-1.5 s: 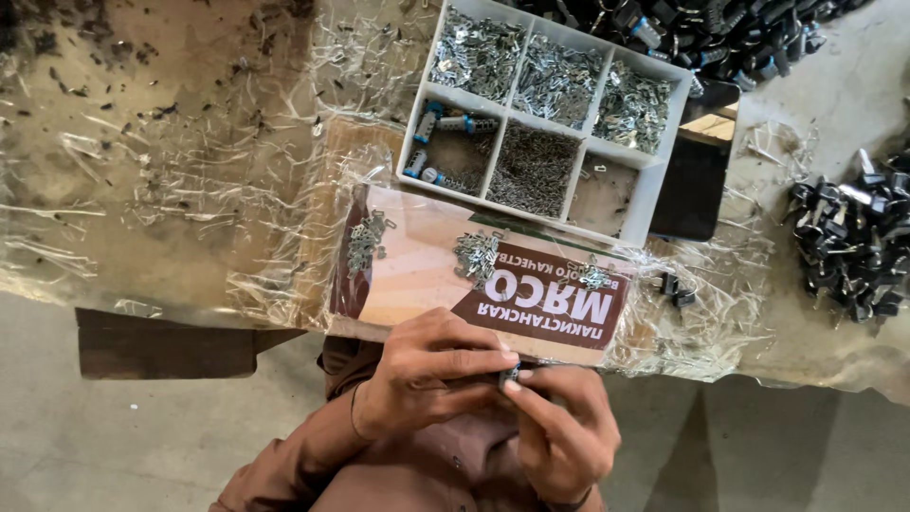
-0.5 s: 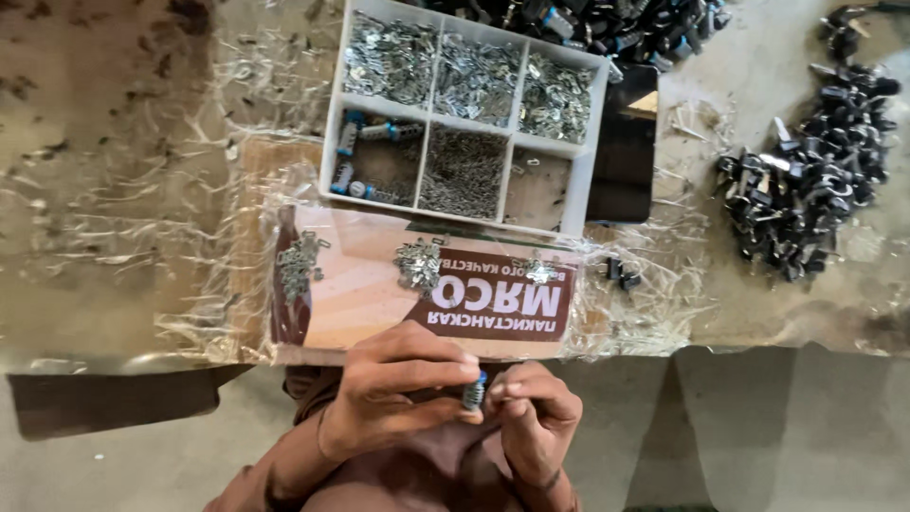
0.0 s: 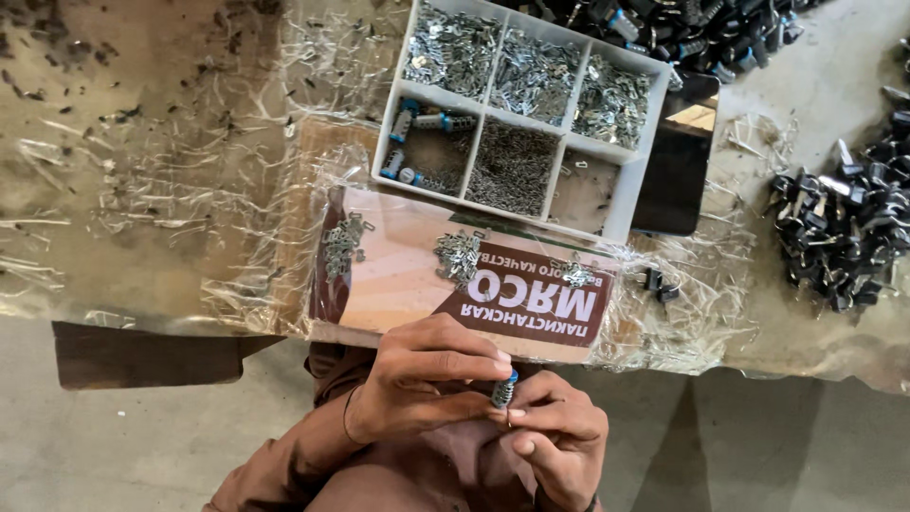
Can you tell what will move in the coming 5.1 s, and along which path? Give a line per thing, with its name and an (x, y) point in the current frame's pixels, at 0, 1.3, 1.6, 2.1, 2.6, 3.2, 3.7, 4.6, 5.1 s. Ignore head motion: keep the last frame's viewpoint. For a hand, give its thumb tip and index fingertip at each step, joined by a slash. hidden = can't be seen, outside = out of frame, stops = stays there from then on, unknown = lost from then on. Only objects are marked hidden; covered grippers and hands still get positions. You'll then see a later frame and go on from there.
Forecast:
grey lock cylinder with blue cap: (503, 390) (514, 377) (499, 337) (503, 334) (502, 352) (493, 355) hidden hidden hidden
black-headed keys on a ring: (660, 286) (660, 286) (660, 286) (653, 316) (563, 362) (521, 354) hidden hidden hidden
left hand: (491, 411)/(502, 368) (499, 392)/(517, 360) (479, 347)/(497, 327) (495, 343)/(508, 320) (501, 358)/(506, 335) (487, 366)/(493, 339) (428, 304)/(414, 280) (474, 269)/(471, 217) (463, 270)/(470, 233)
right hand: (510, 435)/(513, 419) (524, 390)/(534, 372) (624, 312)/(634, 304) (638, 319)/(655, 308) (554, 368)/(572, 349) (519, 358)/(524, 346) (644, 288)/(688, 192) (474, 317)/(492, 294) (504, 322)/(518, 306)

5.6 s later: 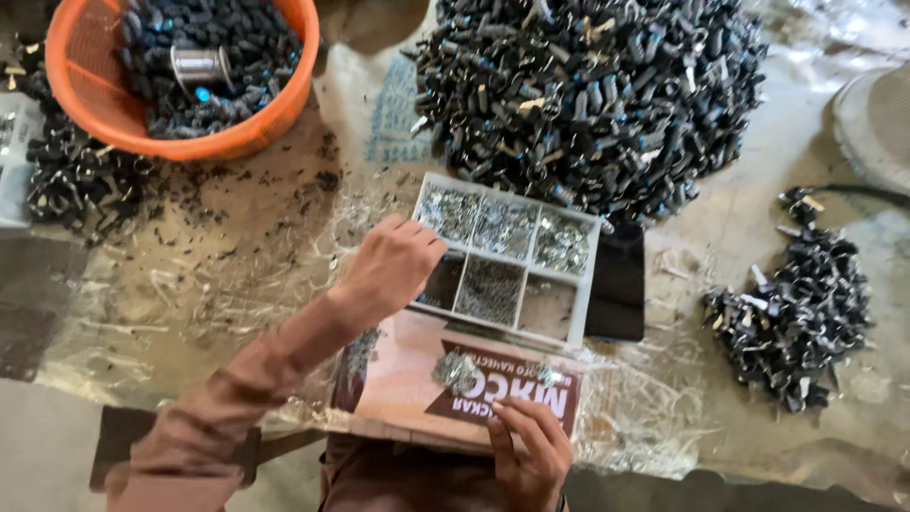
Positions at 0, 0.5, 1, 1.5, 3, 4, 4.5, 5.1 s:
grey lock cylinder with blue cap: (462, 298) (493, 338) (473, 287) (478, 291) (485, 298) (480, 290) stops
left hand: (428, 258)/(434, 253) (493, 358)/(498, 313) (480, 310)/(474, 267) (487, 313)/(481, 276) (491, 321)/(490, 289) (490, 315)/(483, 276) (494, 316)/(489, 283) (490, 307)/(485, 272)
right hand: (493, 414)/(501, 403) (508, 349)/(511, 333) (503, 285)/(508, 275) (510, 295)/(510, 282) (520, 307)/(529, 290) (504, 305)/(502, 300) (510, 297)/(519, 280) (504, 301)/(503, 296)

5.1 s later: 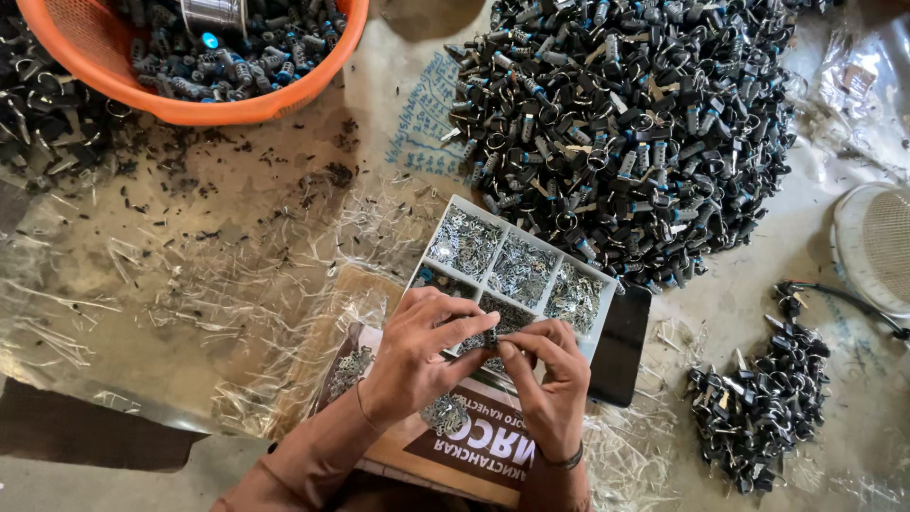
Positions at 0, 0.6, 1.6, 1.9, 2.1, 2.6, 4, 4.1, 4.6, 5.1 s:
right hand: (505, 345)/(505, 338) (501, 350)/(503, 341) (508, 346)/(508, 342) (503, 351)/(506, 344) (516, 345)/(522, 340) (511, 321)/(521, 313) (508, 351)/(507, 345) (507, 351)/(509, 346) (511, 327)/(518, 319) (511, 340)/(508, 332)

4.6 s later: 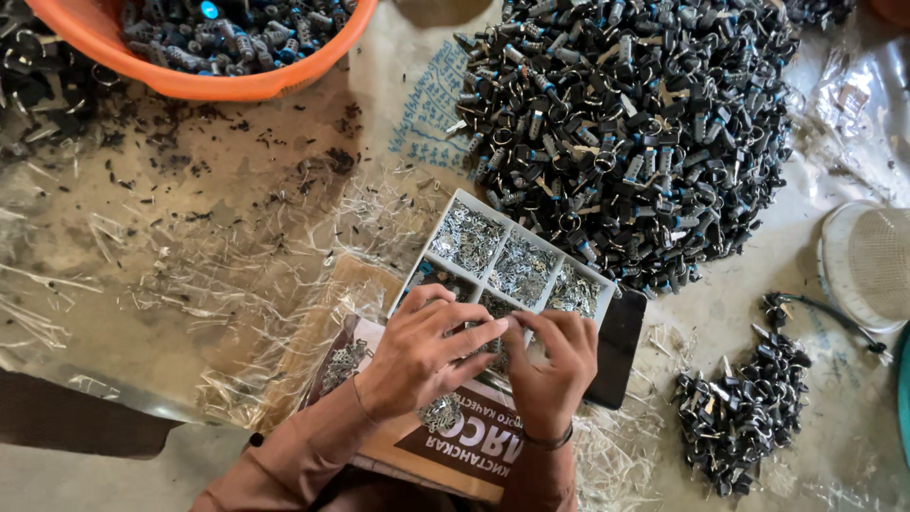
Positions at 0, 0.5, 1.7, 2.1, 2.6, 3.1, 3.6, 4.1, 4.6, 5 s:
grey lock cylinder with blue cap: (500, 340) (498, 338) (467, 336) (469, 335) (471, 339) (477, 334) (469, 327) outside (454, 477) outside
black-headed keys on a ring: hidden hidden (781, 312) (743, 393) (631, 457) (668, 443) (600, 476) (595, 461) stops
left hand: (490, 357)/(501, 324) (492, 358)/(500, 320) (464, 347)/(466, 319) (466, 353)/(467, 318) (470, 355)/(468, 325) (475, 350)/(476, 319) (467, 348)/(462, 315) outside (453, 502)/(455, 457) outside/(484, 499)
right hand: (508, 325)/(515, 317) (508, 338)/(506, 329) (757, 304)/(818, 299) (721, 384)/(743, 369) (621, 452)/(640, 442) (680, 443)/(690, 444) (586, 452)/(598, 454) outside (463, 485)/(521, 447) outside

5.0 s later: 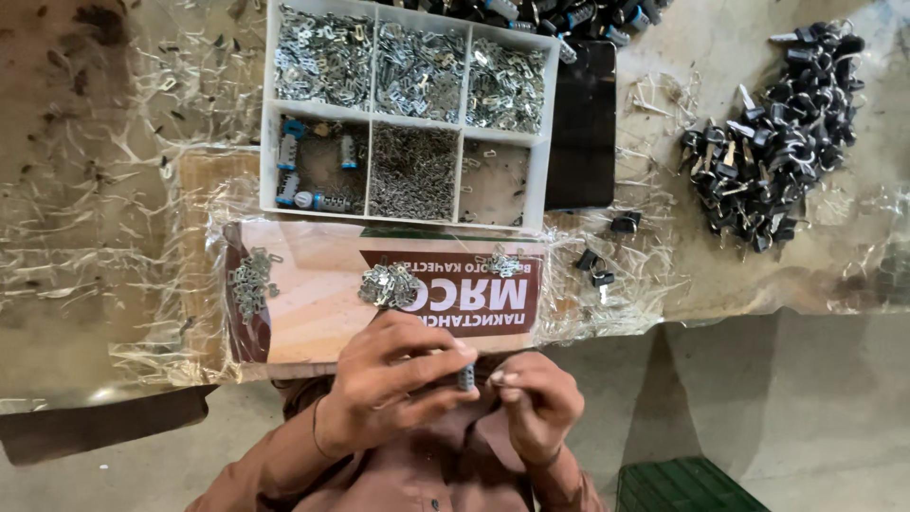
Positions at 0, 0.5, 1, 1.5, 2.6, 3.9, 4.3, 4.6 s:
grey lock cylinder with blue cap: (465, 374) (472, 380) (473, 379) (464, 378) (473, 381) (381, 344) (403, 359) (443, 379)
left hand: (468, 395)/(465, 353) (473, 404)/(473, 357) (471, 401)/(470, 363) (461, 403)/(461, 362) (464, 403)/(465, 359) (390, 364)/(367, 325) (409, 383)/(392, 343) (445, 400)/(436, 359)
right hand: (501, 382)/(506, 373) (527, 358)/(537, 357) (486, 384)/(492, 376) (507, 338)/(531, 317) (489, 377)/(494, 372) (441, 359)/(474, 304) (445, 369)/(459, 320) (508, 386)/(504, 373)

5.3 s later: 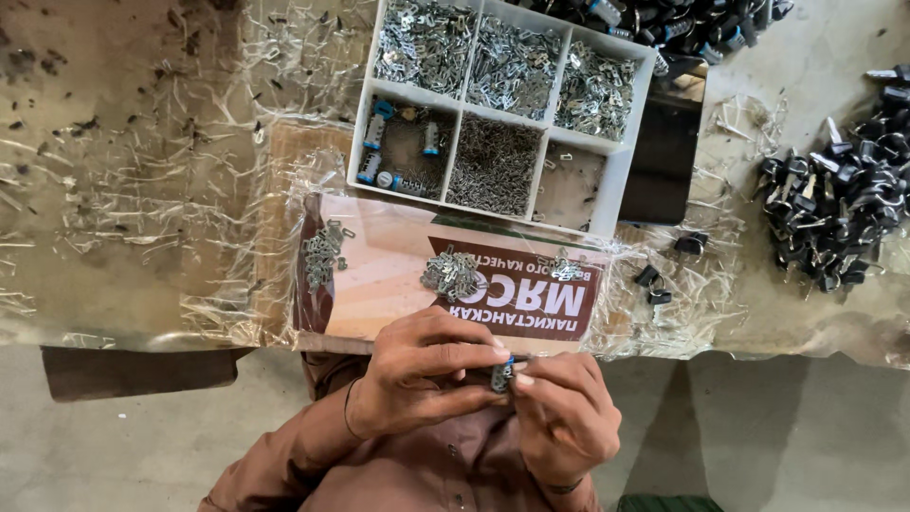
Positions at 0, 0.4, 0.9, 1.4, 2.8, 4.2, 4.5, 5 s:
grey lock cylinder with blue cap: (502, 374) (506, 378) (505, 374) (516, 382) (446, 342) (509, 377) (414, 359) (336, 333)
left hand: (495, 396)/(500, 353) (495, 394)/(508, 358) (493, 392)/(505, 354) (503, 400)/(518, 363) (447, 364)/(438, 321) (496, 394)/(508, 364) (413, 388)/(399, 341) (353, 357)/(317, 315)
right hand: (509, 372)/(526, 372) (518, 384)/(522, 362) (513, 364)/(568, 308) (537, 382)/(548, 382) (464, 353)/(492, 296) (531, 388)/(546, 363) (443, 346)/(443, 315) (400, 350)/(405, 307)

